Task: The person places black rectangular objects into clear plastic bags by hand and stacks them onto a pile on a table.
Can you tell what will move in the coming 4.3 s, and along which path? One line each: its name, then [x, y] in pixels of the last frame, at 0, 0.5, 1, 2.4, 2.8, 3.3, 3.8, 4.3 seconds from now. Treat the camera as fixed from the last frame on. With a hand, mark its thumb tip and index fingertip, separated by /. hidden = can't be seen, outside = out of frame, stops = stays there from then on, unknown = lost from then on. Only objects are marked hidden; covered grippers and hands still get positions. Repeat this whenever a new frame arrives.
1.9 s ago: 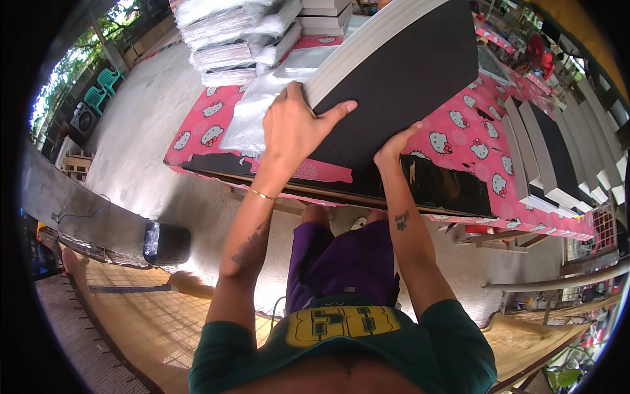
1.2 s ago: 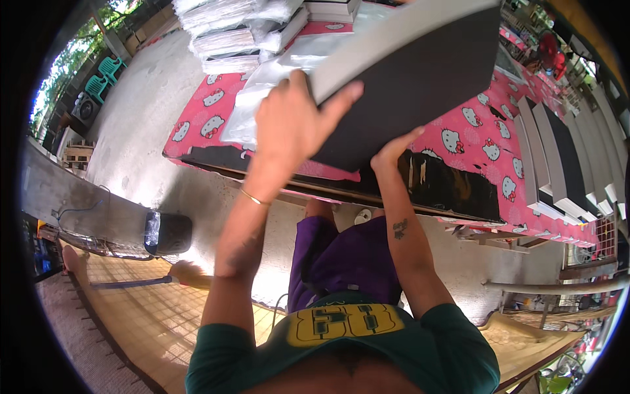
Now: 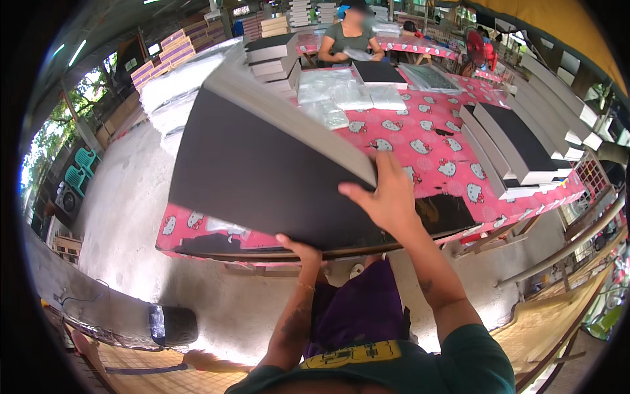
stack of black-and-white boards: [271, 167] [348, 219] [339, 220] [340, 246] stops
clear plastic bag: hidden hidden hidden [302, 235] [321, 240] [326, 261] [333, 309] [348, 305]
left hand: [276, 231]/[287, 207] [300, 238]/[313, 251] [302, 233]/[302, 251] [335, 233]/[328, 228] [310, 251]/[313, 244] [281, 272]/[276, 269] [286, 300]/[302, 284] [284, 296]/[287, 289]
right hand: [342, 184]/[375, 157] [401, 212]/[406, 220] [390, 212]/[392, 222] [352, 237]/[351, 232] [369, 243]/[359, 226] [383, 279]/[400, 263] [406, 317]/[393, 319] [413, 302]/[405, 298]

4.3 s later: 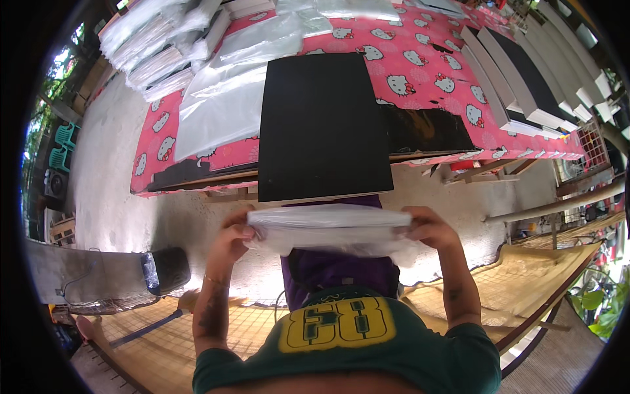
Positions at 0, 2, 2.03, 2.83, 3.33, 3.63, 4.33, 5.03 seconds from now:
black-and-white board: [323, 128] [314, 11] [317, 14] [334, 6] [367, 4] [432, 54] [445, 92] [445, 92]
clear plastic bag: [330, 230] [316, 13] [319, 16] [334, 8] [367, 5] [432, 54] [445, 92] [445, 92]
clear plastic bag: hidden hidden hidden hidden hidden hidden [299, 140] [412, 160]
left hand: [256, 221]/[258, 212] [259, 48]/[259, 44] [261, 41]/[262, 39] [258, 35]/[277, 40] [283, 74]/[291, 65] [230, 122]/[228, 116] [328, 142]/[322, 134] [91, 132]/[84, 128]
right hand: [405, 230]/[396, 224] [380, 49]/[375, 52] [384, 42]/[379, 47] [428, 69]/[416, 56] [445, 81]/[437, 67] [481, 113]/[479, 103] [328, 154]/[314, 149] [506, 158]/[499, 143]

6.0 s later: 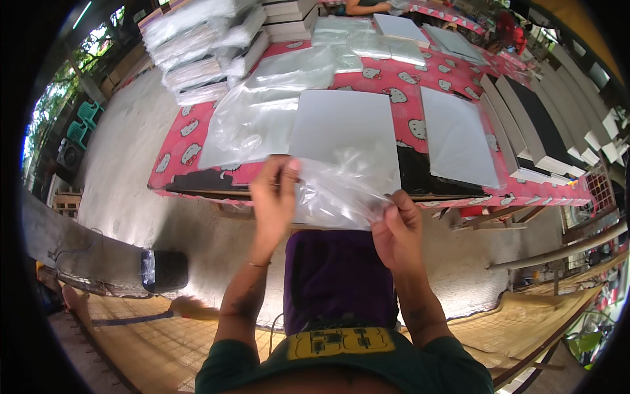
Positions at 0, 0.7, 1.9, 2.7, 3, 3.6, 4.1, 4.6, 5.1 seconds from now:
black-and-white board: [345, 150] [345, 150] [345, 150] [345, 150] [345, 168] [330, 74] [350, 87] [463, 120] [455, 138]
clear plastic bag: [340, 192] [359, 174] [361, 241] [341, 240] [341, 239] [325, 25] [352, 79] [462, 108] [455, 134]
left hand: [300, 165]/[297, 168] [264, 180]/[261, 163] [263, 220]/[289, 233] [276, 227]/[275, 221] [279, 235]/[279, 219] [222, 86]/[230, 72] [301, 100]/[300, 93] [434, 152]/[435, 162] [231, 139]/[217, 117]
right hand: [390, 208]/[386, 198] [420, 209]/[439, 202] [430, 260]/[415, 241] [402, 243]/[405, 218] [406, 235]/[411, 213] [436, 71]/[425, 63] [409, 116]/[406, 110] [503, 150]/[512, 157] [499, 171]/[494, 169]

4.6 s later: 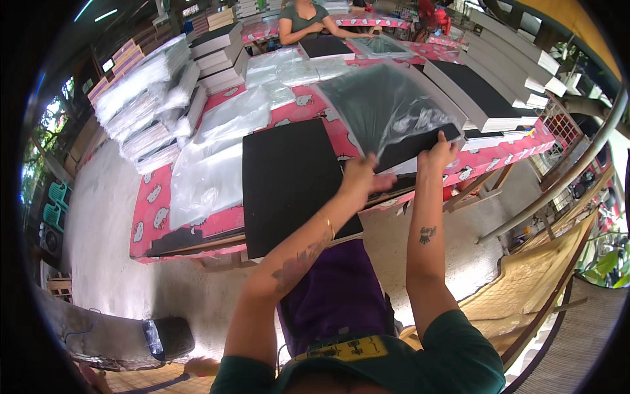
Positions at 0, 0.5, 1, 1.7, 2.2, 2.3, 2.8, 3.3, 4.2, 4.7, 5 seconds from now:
black-and-white board: [392, 116] [397, 136] [387, 138] stops
clear plastic bag: [386, 106] [395, 132] [383, 133] stops
clear plastic bag: [205, 177] [205, 177] [226, 208] [258, 202] [262, 201] [262, 204] [275, 202] [280, 216] [280, 227] [337, 261] [299, 269]
left hand: [373, 156]/[376, 164] [191, 195]/[175, 177] [237, 164]/[239, 160] [230, 194]/[232, 188] [277, 219]/[279, 214] [283, 219]/[284, 215] [329, 243]/[313, 210] [293, 227]/[293, 223] [245, 235]/[251, 211] [270, 297]/[273, 292] [247, 284]/[244, 267]
right hand: [442, 130]/[455, 133] [448, 151]/[444, 150] [256, 196]/[261, 158] [287, 167]/[283, 159] [304, 207]/[294, 205] [303, 216]/[294, 214] [324, 221]/[323, 211] [340, 216]/[333, 205] [376, 248]/[372, 248] [422, 237]/[394, 231] [374, 256]/[365, 234]

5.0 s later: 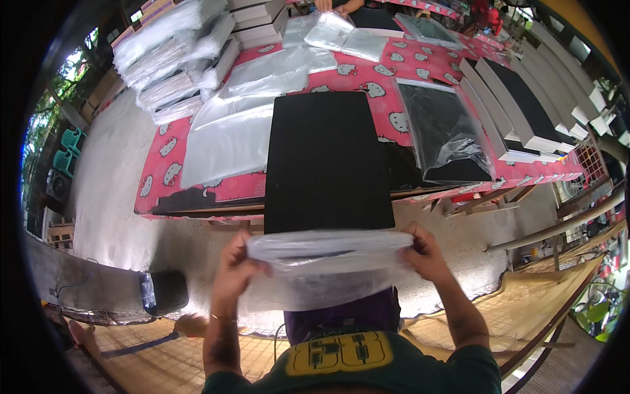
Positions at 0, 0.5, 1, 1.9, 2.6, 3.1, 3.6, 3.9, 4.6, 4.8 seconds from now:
black-and-white board: [326, 164] [329, 177] [296, 70] [406, 52] [449, 131] [435, 128] stops
clear plastic bag: [328, 264] [336, 257] [282, 25] [411, 52] [449, 131] [435, 128] stops
clear plastic bag: hidden hidden hidden hidden [234, 131] [256, 157] [308, 156] [320, 162] [435, 147] [424, 161]
crumpled clear plastic bags: hidden hidden hidden hidden hidden hidden [216, 151] [151, 109] [233, 160] [239, 160]
left hand: [262, 264]/[260, 246] [271, 259]/[269, 242] [173, 86]/[182, 69] [370, 81]/[370, 88] [239, 153]/[239, 148] [298, 150]/[291, 147] [200, 141]/[208, 143] [190, 131]/[189, 130] [220, 156]/[214, 151] [248, 169]/[243, 149]
right hand: [400, 254]/[395, 228] [415, 229]/[416, 216] [421, 58]/[413, 50] [461, 106]/[468, 103] [489, 163]/[497, 176] [317, 148]/[309, 140] [406, 133]/[394, 130] [425, 125]/[413, 121] [514, 162]/[498, 145] [442, 168]/[431, 149]

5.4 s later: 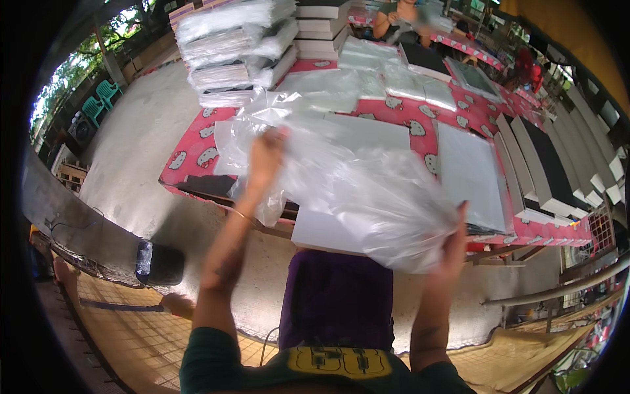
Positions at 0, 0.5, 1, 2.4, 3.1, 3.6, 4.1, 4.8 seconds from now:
black-and-white board: [352, 185] [352, 185] [352, 185] [352, 185] [352, 185] [359, 209] [380, 91] [413, 78]
clear plastic bag: [379, 202] [421, 200] [372, 216] [331, 269] [351, 270] [356, 276] [384, 84] [415, 73]
left hand: [283, 128]/[283, 143] [338, 174]/[339, 164] [345, 191]/[343, 194] [296, 228]/[304, 234] [286, 253]/[290, 231] [277, 257]/[280, 235] [294, 125]/[302, 120] [380, 101]/[378, 99]
right hand: [465, 217]/[452, 199] [394, 203]/[387, 193] [376, 221]/[379, 214] [422, 278]/[405, 267] [412, 272]/[415, 257] [435, 273]/[438, 262] [453, 149]/[446, 140] [467, 160]/[466, 153]

